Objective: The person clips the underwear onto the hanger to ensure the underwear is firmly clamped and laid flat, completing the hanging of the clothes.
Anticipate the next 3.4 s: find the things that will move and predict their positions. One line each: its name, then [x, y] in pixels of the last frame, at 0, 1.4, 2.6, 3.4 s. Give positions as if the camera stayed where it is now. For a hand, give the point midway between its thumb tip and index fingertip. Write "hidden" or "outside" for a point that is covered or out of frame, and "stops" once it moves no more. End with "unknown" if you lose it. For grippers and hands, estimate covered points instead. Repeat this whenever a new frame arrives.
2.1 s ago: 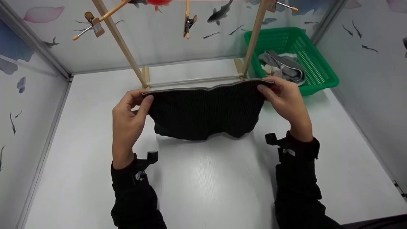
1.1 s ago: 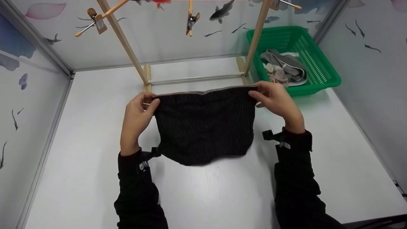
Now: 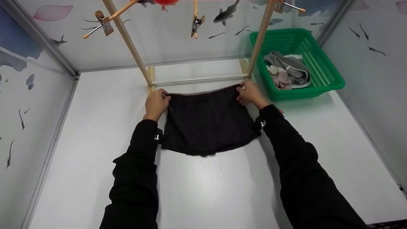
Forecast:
left hand: [173, 97] [192, 132] [184, 112] [184, 12]
right hand: [241, 90] [235, 127] [225, 99] [204, 22]

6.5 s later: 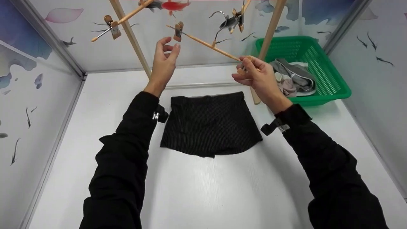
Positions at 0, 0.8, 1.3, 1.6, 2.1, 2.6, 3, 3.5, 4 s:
wooden clip hanger: [212, 47] [207, 69] [209, 77] [211, 85] [209, 89] [209, 92] [210, 92] [211, 92] [208, 92]
left hand: [180, 43] [174, 60] [182, 75] [185, 84] [185, 93] [186, 95] [190, 97] [189, 95] [180, 98]
right hand: [245, 61] [239, 72] [238, 77] [237, 83] [234, 90] [235, 91] [236, 92] [239, 90] [204, 86]

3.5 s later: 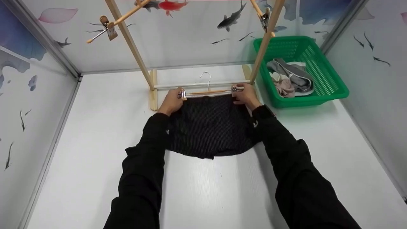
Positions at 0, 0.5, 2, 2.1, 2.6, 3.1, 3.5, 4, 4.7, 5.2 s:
left hand: [187, 96] [178, 98] [181, 94] [182, 94] [184, 93] [180, 94] [184, 101] [183, 99] [184, 94] [184, 93]
right hand: [237, 90] [202, 86] [187, 96] [186, 94] [180, 91] [182, 89] [184, 88] [187, 88] [185, 90] [184, 89]

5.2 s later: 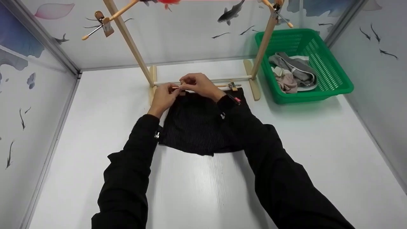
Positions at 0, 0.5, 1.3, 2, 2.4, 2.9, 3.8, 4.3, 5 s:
black striped boxer shorts: [205, 123] [207, 123] [210, 122] [213, 123] [216, 123] [218, 123] [217, 123] [213, 122] [213, 122]
left hand: [184, 90] [181, 90] [182, 84] [226, 82] [234, 87] [234, 88] [236, 84] [236, 78] [237, 80]
right hand: [184, 85] [206, 73] [244, 82] [244, 93] [244, 96] [243, 95] [242, 93] [240, 92] [238, 91]

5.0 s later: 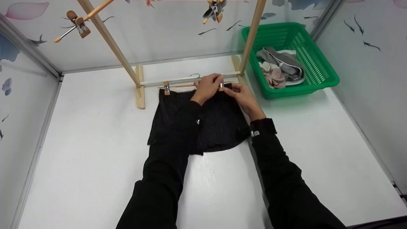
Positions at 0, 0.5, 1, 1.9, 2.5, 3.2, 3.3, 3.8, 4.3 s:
left hand: [225, 77] [224, 75] [224, 73] [225, 75] [212, 80] [190, 93] stops
right hand: [227, 88] [228, 88] [227, 91] [232, 84] [237, 81] [217, 97] stops

